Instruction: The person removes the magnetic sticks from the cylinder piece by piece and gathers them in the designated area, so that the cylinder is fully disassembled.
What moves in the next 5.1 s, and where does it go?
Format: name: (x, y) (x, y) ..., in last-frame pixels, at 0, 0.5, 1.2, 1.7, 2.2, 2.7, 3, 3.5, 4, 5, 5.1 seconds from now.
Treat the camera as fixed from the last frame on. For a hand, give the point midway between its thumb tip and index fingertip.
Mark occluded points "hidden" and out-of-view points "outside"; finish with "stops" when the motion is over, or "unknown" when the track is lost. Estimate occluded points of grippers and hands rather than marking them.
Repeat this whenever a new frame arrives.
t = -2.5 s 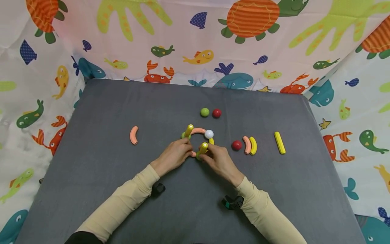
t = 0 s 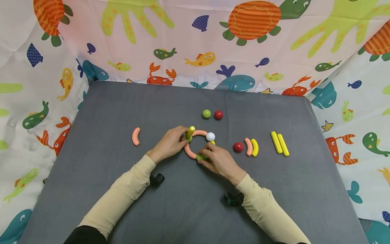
yellow straight stick: (190, 133) (197, 146) (198, 147) (201, 142) (265, 126) (270, 139) (270, 139) (272, 143) stops
white ball: (210, 137) (191, 131) (189, 131) (189, 131) (189, 131) (189, 131) (189, 131) (190, 131) (186, 138) stops
green ball: (200, 158) (211, 140) (212, 138) (212, 138) (212, 138) (212, 138) (212, 138) (212, 138) (208, 132) stops
green ball: (188, 138) (195, 154) (193, 153) (195, 153) (195, 153) (195, 153) (195, 153) (195, 153) (204, 154) (209, 155) (212, 153)
yellow curved stick: (213, 144) (203, 131) (202, 130) (202, 130) (202, 130) (202, 130) (202, 130) (202, 130) (195, 130) stops
pink curved stick: (200, 133) (187, 137) (186, 137) (186, 137) (186, 137) (186, 137) (186, 137) (188, 146) (194, 153) (193, 157) (193, 158)
pink curved stick: (190, 152) (206, 153) hidden hidden (207, 150) (207, 150) (207, 150) (205, 152) (212, 141) (213, 138) (214, 136)
left hand: (192, 136) (197, 153) (196, 152) (197, 152) (196, 153) (196, 153) (196, 153) (193, 147) (193, 154) (197, 157) (196, 157)
right hand: (200, 158) (212, 143) (196, 152) (201, 146) (264, 129) (274, 143) (271, 141) (208, 153) (211, 150) (208, 155) (210, 154)

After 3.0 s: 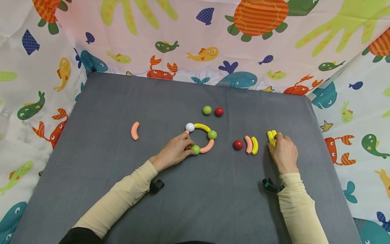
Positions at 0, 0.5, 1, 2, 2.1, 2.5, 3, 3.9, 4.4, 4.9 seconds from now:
white ball: (190, 127) (190, 127) (186, 134) (186, 135) (187, 135) (189, 136) (190, 136) (200, 141) (200, 142) (204, 142)
green ball: (212, 135) (213, 135) (209, 130) (208, 128) (208, 127) (208, 127) (213, 142) (206, 166) stops
green ball: (196, 150) (195, 150) (204, 151) (209, 152) (212, 150) (213, 149) (200, 164) (181, 165) stops
yellow curved stick: (203, 127) (203, 127) (196, 127) (195, 127) (195, 127) (197, 126) (202, 135) (208, 150) (210, 159) (211, 160)
pink curved stick: (186, 133) (189, 143) (194, 150) (194, 154) (193, 155) (189, 149) (183, 151) (192, 140) (193, 141) (170, 130)
pink curved stick: (208, 147) (205, 150) (212, 138) (214, 135) (215, 134) (216, 133) (215, 151) (194, 172) stops
left hand: (196, 150) (193, 144) (194, 150) (197, 154) (196, 154) (192, 137) (191, 139) (194, 141) (193, 142) (170, 131)
right hand: (272, 140) (208, 151) (211, 147) (208, 152) (210, 151) (211, 149) (205, 163) (209, 156) (201, 142) (205, 142)

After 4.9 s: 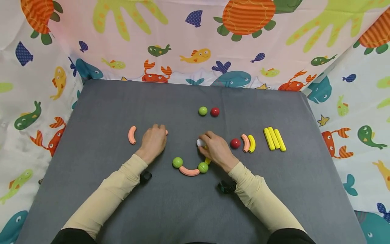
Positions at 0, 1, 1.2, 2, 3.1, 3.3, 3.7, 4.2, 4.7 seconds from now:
white ball: (200, 142) (201, 141) (202, 143) (196, 130) stops
green ball: (203, 167) hidden hidden hidden hidden hidden (207, 147) stops
green ball: (177, 163) (178, 160) (179, 161) (184, 157) (183, 110) stops
yellow curved stick: (208, 159) (207, 149) (207, 147) (205, 136) stops
pink curved stick: (166, 132) (127, 136) stops
pink curved stick: (189, 171) (189, 170) (189, 170) (191, 161) (195, 161) (195, 161) (195, 161) (202, 158) (201, 159)
left hand: (166, 133) (183, 162) (183, 163) (189, 158) (186, 109) (186, 109) (191, 123) (199, 161) (199, 164)
right hand: (201, 142) (195, 160) (197, 170) (193, 161) (195, 161) (195, 161) (204, 142) (207, 152) (206, 151)

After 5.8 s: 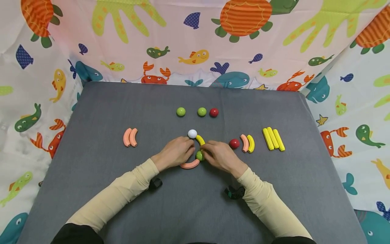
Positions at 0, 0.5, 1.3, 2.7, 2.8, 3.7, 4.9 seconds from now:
white ball: (192, 134) (192, 135) (206, 136) (209, 134) (211, 124) (214, 120) (214, 120)
green ball: (200, 155) (202, 156) (194, 157) (185, 143) (185, 144) (186, 146) (194, 149)
yellow curved stick: (201, 141) (203, 145) (204, 150) (193, 162) (193, 163) (190, 167) (184, 149)
pink curved stick: (190, 165) hidden hidden (187, 132) (187, 133) (187, 140) hidden
red ball: (214, 113) (214, 113) (214, 113) (214, 113) (213, 111) (209, 104) (209, 104)
left hand: (195, 150) (204, 156) (197, 156) (194, 162) (193, 163) (191, 165) (184, 150)
right hand: (203, 150) (199, 137) (205, 140) (207, 133) (209, 124) (192, 138) (195, 149)

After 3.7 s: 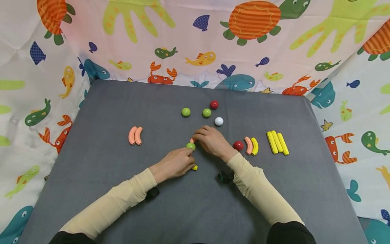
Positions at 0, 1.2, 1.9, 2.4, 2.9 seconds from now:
green ball: (191, 146) (199, 149) (201, 148) (200, 148) (194, 152)
yellow curved stick: (194, 167) (189, 149) (146, 131) (142, 138) (142, 138)
pink curved stick: (193, 140) hidden hidden (208, 151) (201, 152)
left hand: (195, 165) (188, 150) (144, 134) (179, 140) (196, 154)
right hand: (197, 139) (199, 149) (201, 149) (210, 152) (206, 154)

